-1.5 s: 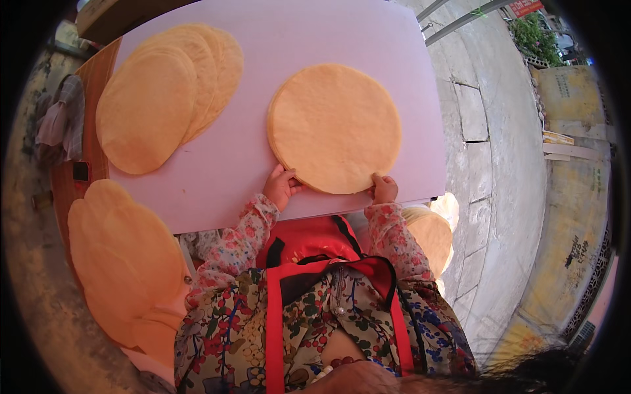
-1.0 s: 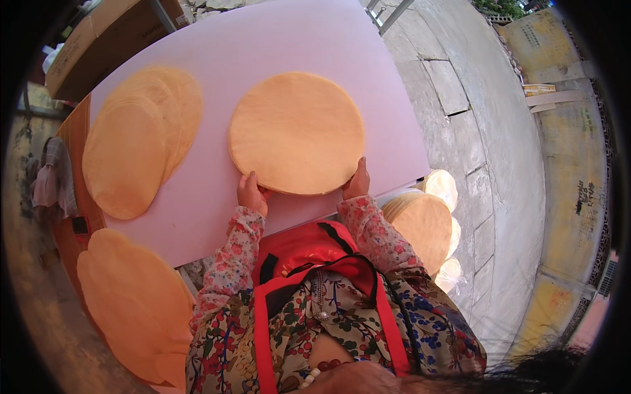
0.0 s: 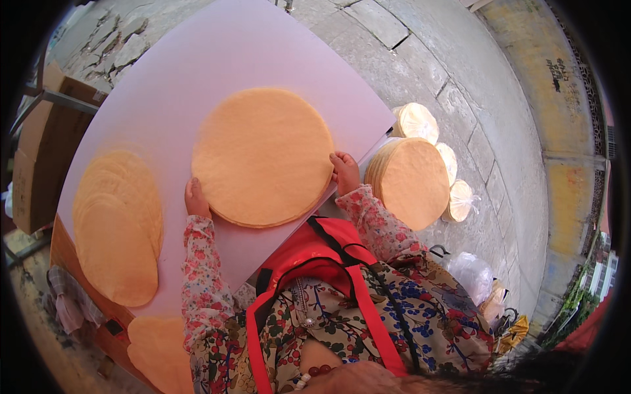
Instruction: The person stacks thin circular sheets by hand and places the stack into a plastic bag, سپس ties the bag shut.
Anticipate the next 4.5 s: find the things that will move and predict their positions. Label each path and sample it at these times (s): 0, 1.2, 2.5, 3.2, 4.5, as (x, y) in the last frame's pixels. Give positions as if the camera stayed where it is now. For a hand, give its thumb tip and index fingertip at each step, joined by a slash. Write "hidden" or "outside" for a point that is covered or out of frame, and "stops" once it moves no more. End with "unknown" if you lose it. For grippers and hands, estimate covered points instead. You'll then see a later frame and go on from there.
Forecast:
stack of round yellow sheets: (263, 157) (244, 141) stops
stack of round yellow sheets: (113, 246) (113, 246) (113, 246) (113, 246) (99, 237)
left hand: (194, 179)/(200, 174) (192, 253)/(184, 254) (195, 228)/(189, 222) (158, 276)/(154, 275) (177, 258)/(180, 252)
right hand: (332, 156)/(331, 153) (133, 180)/(138, 179) (213, 268)/(206, 264) (227, 229)/(219, 226) (109, 181)/(117, 179)

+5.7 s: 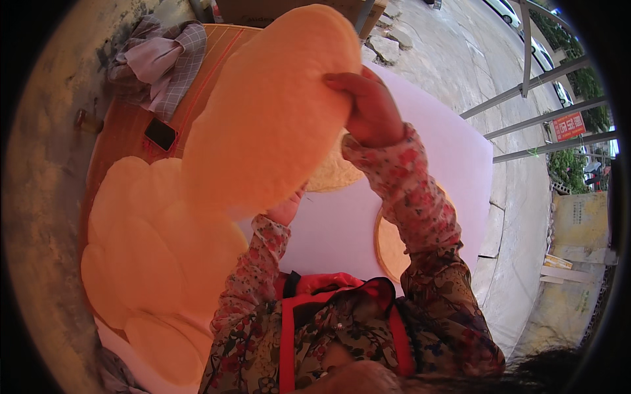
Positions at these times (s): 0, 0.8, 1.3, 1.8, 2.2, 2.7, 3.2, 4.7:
stack of round yellow sheets: (271, 113) (373, 247) (318, 213) (303, 206) (301, 204) (303, 208) (304, 213) (305, 213)
left hand: (265, 173)/(286, 162) (314, 253)/(312, 237) (319, 264)/(316, 247) (284, 237)/(289, 232) (290, 237)/(295, 236) (294, 241)/(300, 239) (288, 233)/(298, 231) (295, 236)/(303, 243)
right hand: (332, 83)/(322, 70) (421, 197)/(413, 184) (335, 205)/(324, 185) (296, 243)/(297, 227) (311, 234)/(309, 230) (307, 240)/(307, 236) (308, 241)/(308, 240) (297, 247)/(296, 240)

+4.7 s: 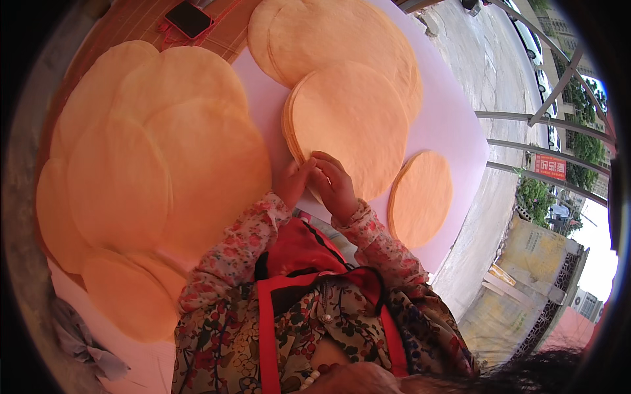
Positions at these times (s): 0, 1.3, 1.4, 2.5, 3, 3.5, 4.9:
stack of round yellow sheets: (347, 132) (385, 156) (389, 157) (383, 180) (503, 236) (462, 217) (477, 219)
left hand: (308, 160)/(313, 169) (244, 159)/(243, 159) (244, 159)/(243, 158) (229, 150)/(231, 150) (361, 160)/(361, 157) (407, 175)/(403, 173) (386, 182)/(381, 176)
right hand: (316, 170)/(315, 162) (377, 141)/(374, 136) (379, 141)/(375, 136) (365, 175)/(372, 161) (450, 208)/(455, 197) (456, 215)/(460, 207) (424, 204)/(437, 190)

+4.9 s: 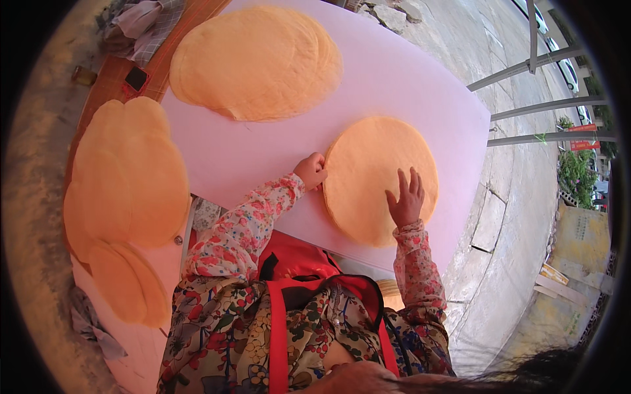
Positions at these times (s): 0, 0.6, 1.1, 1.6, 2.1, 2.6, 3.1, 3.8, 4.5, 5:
stack of round yellow sheets: (380, 180) (185, 51) stops
batch of round yellow sheets: (251, 62) (251, 62) (268, 63) (263, 57) outside (279, 62) (285, 64) (365, 13) (280, 63) outside
left hand: (328, 172)/(324, 167) (239, 111)/(234, 108) (206, 91)/(206, 94) (207, 95)/(202, 92) (212, 76)/(210, 76) (227, 102)/(230, 105) (235, 95)/(240, 98) (213, 79)/(213, 82) (230, 85)/(232, 82) (210, 78)/(212, 81)
right hand: (394, 193)/(405, 173) (347, 113)/(350, 104) (218, 89)/(224, 78) (275, 29)/(273, 30) (264, 7)/(258, 3) (259, 95)/(256, 96) (240, 101)/(244, 99) (306, 5)/(308, 3) (282, 50)/(279, 55) outside/(303, 0)

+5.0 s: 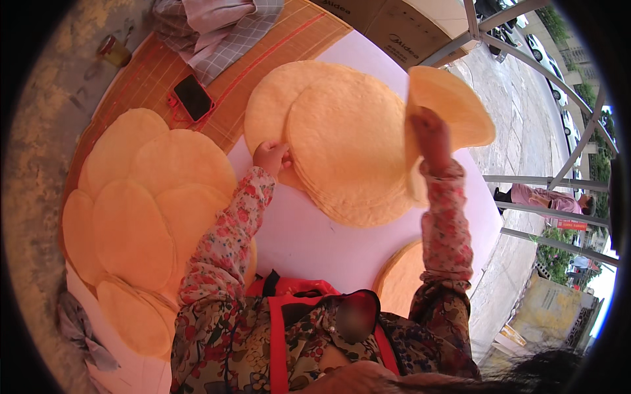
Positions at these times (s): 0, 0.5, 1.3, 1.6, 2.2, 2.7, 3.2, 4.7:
batch of round yellow sheets: (444, 116) (354, 133) (378, 133) (453, 126) (354, 148) (363, 145) (369, 146) (443, 147)
left hand: (285, 143)/(284, 145) (295, 141)/(293, 141) (297, 162)/(288, 153) (294, 146)/(288, 148) (296, 124)/(299, 135) (328, 109)/(333, 117) (305, 110)/(303, 107) (307, 103)/(304, 101)
right hand: (412, 120)/(412, 119) (309, 130)/(314, 134) (405, 138)/(396, 133) (458, 127)/(449, 124) (353, 133)/(348, 129) (352, 136)/(347, 131) (349, 130)/(343, 128) (474, 125)/(462, 118)

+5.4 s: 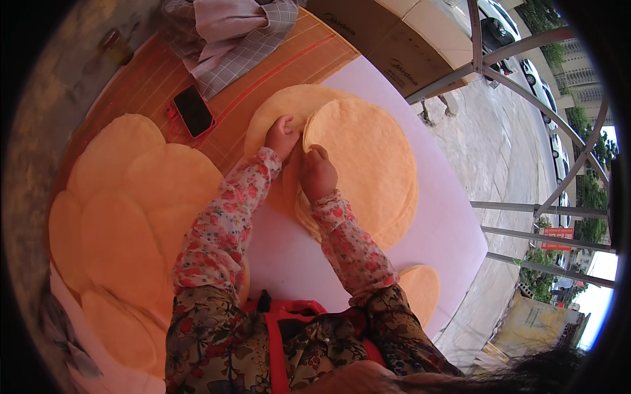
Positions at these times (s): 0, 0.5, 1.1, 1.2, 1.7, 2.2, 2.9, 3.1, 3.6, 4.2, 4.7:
batch of round yellow sheets: (359, 165) (355, 170) (350, 172) (349, 172) (346, 173) (343, 177) (328, 176) (324, 173) (323, 172) (317, 167) (321, 174)
left hand: (296, 130)/(291, 117) (289, 150)/(288, 146) (287, 152)/(286, 153) (287, 152)/(285, 152) (283, 155)/(278, 145) (290, 167)/(292, 166) (259, 174)/(262, 162) (257, 170)/(260, 158) stops
right hand: (305, 156)/(308, 161) (307, 170)/(309, 172) (305, 189)/(305, 190) (304, 186)/(305, 188) (290, 181)/(294, 167) (307, 254)/(301, 241) (381, 209)/(374, 204) (373, 207)/(370, 205) (371, 216)/(370, 201) (354, 203)/(371, 199) (385, 191)/(375, 186)

